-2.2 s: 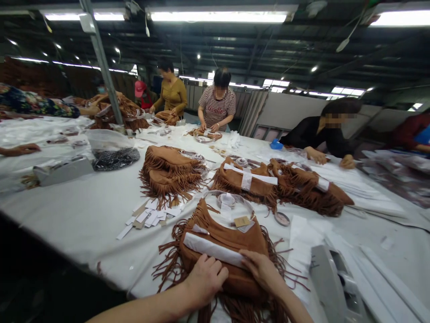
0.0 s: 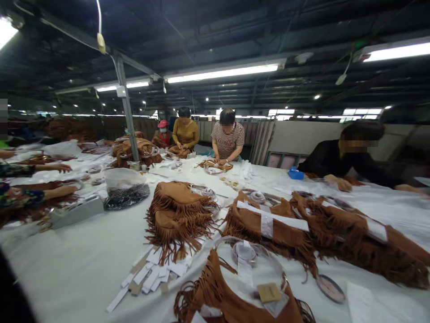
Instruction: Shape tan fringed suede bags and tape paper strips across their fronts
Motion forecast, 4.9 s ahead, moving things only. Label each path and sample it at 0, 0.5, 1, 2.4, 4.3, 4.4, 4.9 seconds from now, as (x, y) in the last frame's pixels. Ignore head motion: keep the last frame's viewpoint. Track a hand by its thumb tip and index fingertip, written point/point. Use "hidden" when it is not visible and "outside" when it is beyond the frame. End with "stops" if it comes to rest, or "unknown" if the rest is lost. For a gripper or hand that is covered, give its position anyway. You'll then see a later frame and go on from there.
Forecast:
translucent tissue paper band: (245, 272) (245, 272) (246, 276) outside outside outside outside

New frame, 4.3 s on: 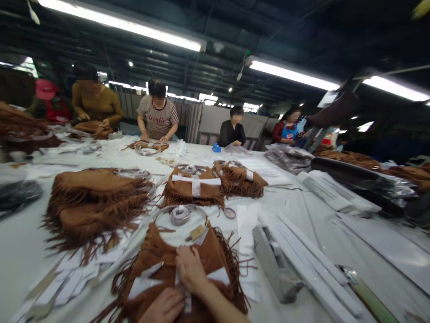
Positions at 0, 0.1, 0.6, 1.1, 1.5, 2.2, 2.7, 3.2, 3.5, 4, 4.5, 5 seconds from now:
tan fringed suede bag: (180, 274) (181, 285) (180, 282) (179, 283) (180, 282) (181, 281) (179, 281) (181, 278) stops
translucent tissue paper band: (182, 278) (182, 273) (180, 274) (179, 272) (180, 272) (180, 273) (180, 274) (181, 272) (179, 271) (181, 267) stops
left hand: (176, 309)/(195, 294) outside/(186, 305) outside/(183, 301) outside/(182, 303) outside/(182, 303) outside/(182, 303) outside/(183, 301) outside/(182, 302) (176, 320)/(181, 278) (176, 287)/(180, 263) (182, 311)/(188, 285) (183, 319)/(191, 296)
right hand: (179, 258)/(175, 252) (186, 258)/(180, 250) (203, 316)/(184, 299) outside outside outside unknown

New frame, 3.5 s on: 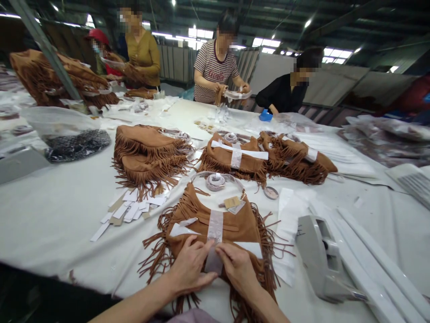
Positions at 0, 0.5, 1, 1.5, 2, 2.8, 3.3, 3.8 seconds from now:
tan fringed suede bag: (215, 237) (215, 237) (215, 237) (215, 238) (215, 238) (212, 249) stops
piece of clear tape: hidden hidden hidden hidden hidden hidden (349, 283) (370, 303)
left hand: (208, 270)/(216, 241) (210, 246)/(215, 228) (215, 266)/(222, 249) (214, 272)/(223, 258) (217, 273)/(221, 253) (213, 275)/(224, 261) stops
right hand: (220, 249)/(214, 251) (218, 236)/(218, 241) (218, 234)/(219, 240) (218, 234)/(218, 239) (220, 233)/(218, 234) (382, 286)/(358, 280) (359, 283)/(345, 286) (385, 310)/(374, 304)

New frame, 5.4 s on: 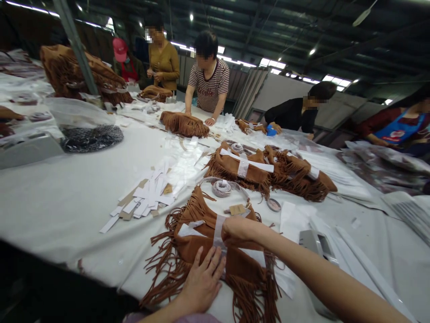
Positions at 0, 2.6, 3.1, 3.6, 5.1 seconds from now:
tan fringed suede bag: (218, 251) hidden (232, 202) (256, 179) (247, 168)
long white paper strip: (220, 244) hidden hidden (256, 192) (249, 161)
translucent tissue paper band: (220, 235) hidden hidden (256, 181) (248, 166)

